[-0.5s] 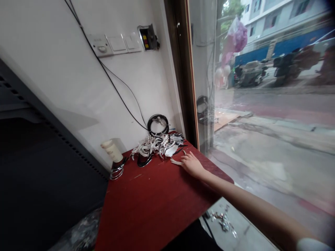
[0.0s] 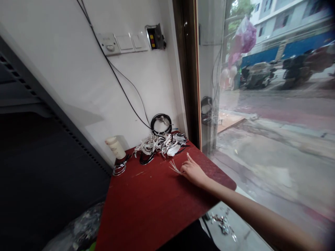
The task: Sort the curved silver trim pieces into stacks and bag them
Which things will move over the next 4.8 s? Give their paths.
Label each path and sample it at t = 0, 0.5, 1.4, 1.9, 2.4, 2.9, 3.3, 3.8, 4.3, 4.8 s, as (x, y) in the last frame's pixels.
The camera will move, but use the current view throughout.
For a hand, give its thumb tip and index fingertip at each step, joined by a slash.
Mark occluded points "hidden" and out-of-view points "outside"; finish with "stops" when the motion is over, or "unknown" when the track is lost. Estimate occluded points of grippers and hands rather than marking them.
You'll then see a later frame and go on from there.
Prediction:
bunch of curved silver trim pieces: (177, 170) (166, 215) (167, 235) (170, 222) (156, 228) (156, 219) (151, 217) stops
bunch of wide white and gold curved trim pieces: (174, 150) (174, 150) (174, 150) (174, 150) (171, 151) (172, 156) (171, 192) (179, 207) (175, 204) (180, 207)
right hand: (181, 170)/(182, 173) (169, 229)/(170, 231) (165, 240)/(168, 250) (164, 240)/(161, 238) (168, 158)/(170, 154) (168, 147)/(171, 154) (164, 177)/(172, 184) (171, 212)/(171, 222) (179, 201)/(179, 215) (202, 203)/(191, 187)

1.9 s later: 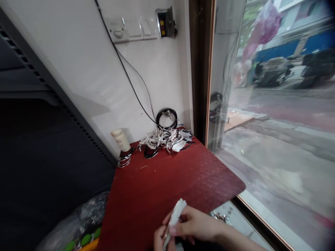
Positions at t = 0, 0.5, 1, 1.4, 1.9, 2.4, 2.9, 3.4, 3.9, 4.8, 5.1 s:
bunch of curved silver trim pieces: (174, 218) (159, 221) (159, 212) (155, 210) (155, 210) (155, 210) (155, 210) (155, 210) (155, 210) (190, 206) (195, 203)
bunch of wide white and gold curved trim pieces: (179, 146) (177, 146) (179, 152) (179, 188) (188, 204) (182, 201) (186, 206) (202, 201) (212, 179) (220, 185) (220, 185)
right hand: (169, 236)/(165, 233) (173, 153)/(175, 150) (175, 142)/(177, 150) (171, 171)/(178, 180) (178, 208)/(177, 218) (186, 198)/(185, 212) (210, 202)/(198, 184) (217, 193)/(206, 196) (215, 183)/(216, 185) (178, 164)/(176, 164) (151, 160)/(150, 155)

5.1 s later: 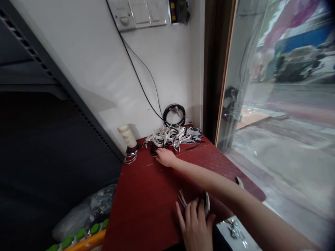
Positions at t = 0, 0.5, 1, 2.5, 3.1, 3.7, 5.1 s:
bunch of curved silver trim pieces: (205, 209) (184, 220) stops
bunch of curved black trim pieces: (154, 152) (147, 162) (131, 209) (133, 226) (130, 236) (109, 239) hidden
left hand: (212, 215)/(205, 202) (168, 219)/(167, 207) (141, 214)/(144, 205) (136, 234)/(145, 220) (128, 238)/(137, 225) (117, 232)/(127, 228) unknown
right hand: (157, 158)/(156, 153) (153, 165)/(152, 164) (146, 220)/(146, 215) (126, 215)/(133, 214) (126, 213)/(133, 212) (128, 240)/(125, 224) (150, 154)/(149, 156)

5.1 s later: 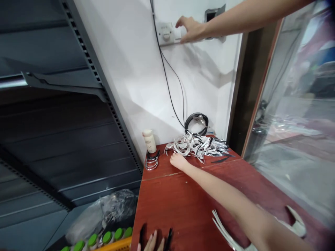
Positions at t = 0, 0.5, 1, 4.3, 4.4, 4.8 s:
curved black trim piece: (167, 151) (174, 175) (177, 193) hidden hidden hidden
curved black trim piece: hidden hidden hidden (179, 172) (182, 189) (184, 210)
right hand: (173, 160)/(172, 163) (180, 165)/(179, 166) (182, 194)/(182, 193) (180, 163)/(182, 163) (182, 177)/(183, 175) (190, 213)/(186, 208)

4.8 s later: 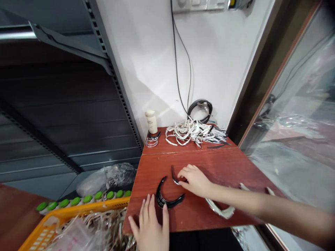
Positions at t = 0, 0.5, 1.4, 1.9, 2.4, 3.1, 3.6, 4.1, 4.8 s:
curved black trim piece: (175, 180) (164, 195) hidden hidden hidden hidden hidden hidden hidden
curved black trim piece: hidden hidden hidden (213, 126) (176, 158) (165, 189) hidden hidden hidden
right hand: (180, 182)/(178, 179) (167, 198)/(164, 198) (217, 138)/(215, 138) (214, 121)/(210, 118) (191, 170)/(181, 171) (172, 193)/(168, 192) (183, 163)/(183, 164) (200, 134)/(199, 135) (187, 127)/(188, 125)

